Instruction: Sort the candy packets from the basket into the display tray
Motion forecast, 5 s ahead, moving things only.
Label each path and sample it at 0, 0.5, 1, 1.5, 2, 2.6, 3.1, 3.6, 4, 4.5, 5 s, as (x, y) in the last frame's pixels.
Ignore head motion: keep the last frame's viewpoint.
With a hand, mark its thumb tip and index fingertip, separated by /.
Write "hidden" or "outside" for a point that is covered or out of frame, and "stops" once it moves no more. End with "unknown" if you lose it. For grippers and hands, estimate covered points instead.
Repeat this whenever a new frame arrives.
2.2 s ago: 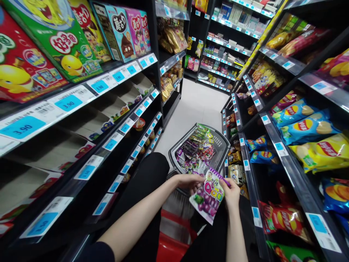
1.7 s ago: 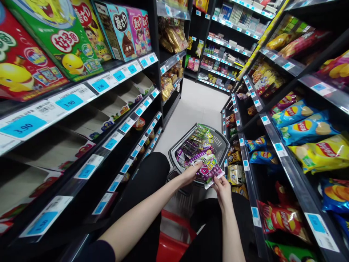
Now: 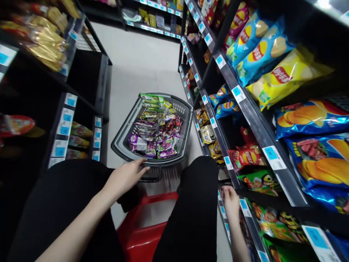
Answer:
purple grape QQ candy packet: hidden hidden (221, 169) (219, 183) (136, 171) (143, 170) (147, 166) (150, 164) (150, 164) (147, 169) (151, 161)
left hand: (148, 167)/(146, 162) (150, 174)/(150, 170) (154, 175)/(153, 172) (169, 164)/(182, 168) (121, 176)/(129, 161) (128, 178)/(137, 152) (124, 169)/(131, 142) (140, 164)/(142, 160) (143, 165)/(143, 163) (143, 166)/(140, 166) unknown

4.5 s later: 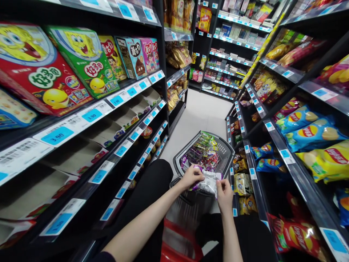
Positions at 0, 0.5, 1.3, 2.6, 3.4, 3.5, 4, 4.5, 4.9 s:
purple grape QQ candy packet: (206, 182) (209, 178) (208, 179) (212, 179) (212, 182) (212, 182) (212, 184) (214, 179) (212, 178)
right hand: (218, 180)/(218, 185) (224, 184)/(222, 178) (221, 182)/(223, 190) (221, 185)/(223, 176) (223, 182)/(222, 184) (223, 181)/(222, 185) (223, 183)/(224, 181) (225, 183)/(223, 187) (226, 182)/(223, 186)

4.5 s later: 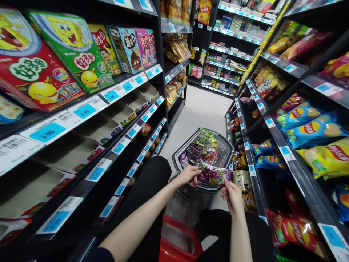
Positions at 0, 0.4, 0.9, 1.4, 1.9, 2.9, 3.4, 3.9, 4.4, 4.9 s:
purple grape QQ candy packet: (213, 176) (211, 175) (211, 179) (211, 176) (211, 176) (198, 175) (198, 175) (198, 175) (198, 175) hidden
purple grape QQ candy packet: hidden hidden hidden hidden hidden hidden hidden (252, 231) (270, 225) (209, 256)
left hand: (204, 171)/(200, 177) (203, 171)/(198, 178) (201, 173)/(201, 169) (200, 170)/(200, 166) (201, 167)/(200, 169) (193, 183)/(191, 179) (185, 188)/(180, 187) (190, 193)/(187, 192) (213, 188)/(213, 190) outside/(193, 205)
right hand: (224, 180)/(222, 184) (225, 179)/(222, 183) (222, 181)/(226, 175) (225, 183)/(222, 182) (223, 179)/(225, 177) (257, 232)/(255, 233) unknown

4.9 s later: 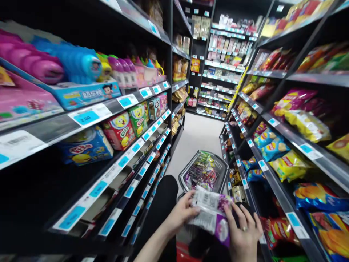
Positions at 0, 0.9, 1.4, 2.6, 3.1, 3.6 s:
purple grape QQ candy packet: (210, 212) (219, 195) (222, 191) (236, 192) (243, 193) (232, 198)
left hand: (199, 212)/(201, 194) (213, 194)/(213, 186) (219, 187)/(218, 183) (222, 179)/(224, 183) (224, 191)/(224, 192) (220, 178)/(218, 192)
right hand: (234, 224)/(224, 211) (235, 206)/(233, 198) (239, 202)/(237, 198) unknown

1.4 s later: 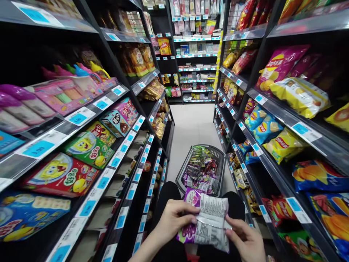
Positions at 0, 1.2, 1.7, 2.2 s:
purple grape QQ candy packet: (204, 220) (210, 245) (221, 241) (214, 234)
left hand: (199, 219)/(198, 211) (190, 230)/(197, 225) (191, 255)/(200, 236) (193, 218)/(195, 231)

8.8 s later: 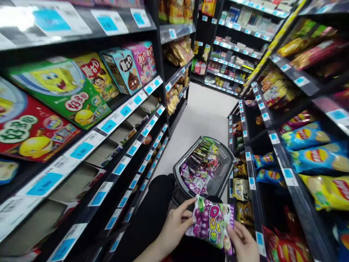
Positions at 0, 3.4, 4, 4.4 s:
purple grape QQ candy packet: (210, 223) (208, 176) hidden hidden
purple grape QQ candy packet: hidden (229, 227) (202, 225) (189, 207)
left hand: (195, 217)/(197, 197) (198, 186)/(193, 181) (203, 225)/(206, 198) (183, 213)/(180, 185)
right hand: (228, 224)/(231, 220) (229, 229)/(232, 228) (208, 227)/(208, 222) (199, 205)/(201, 194)

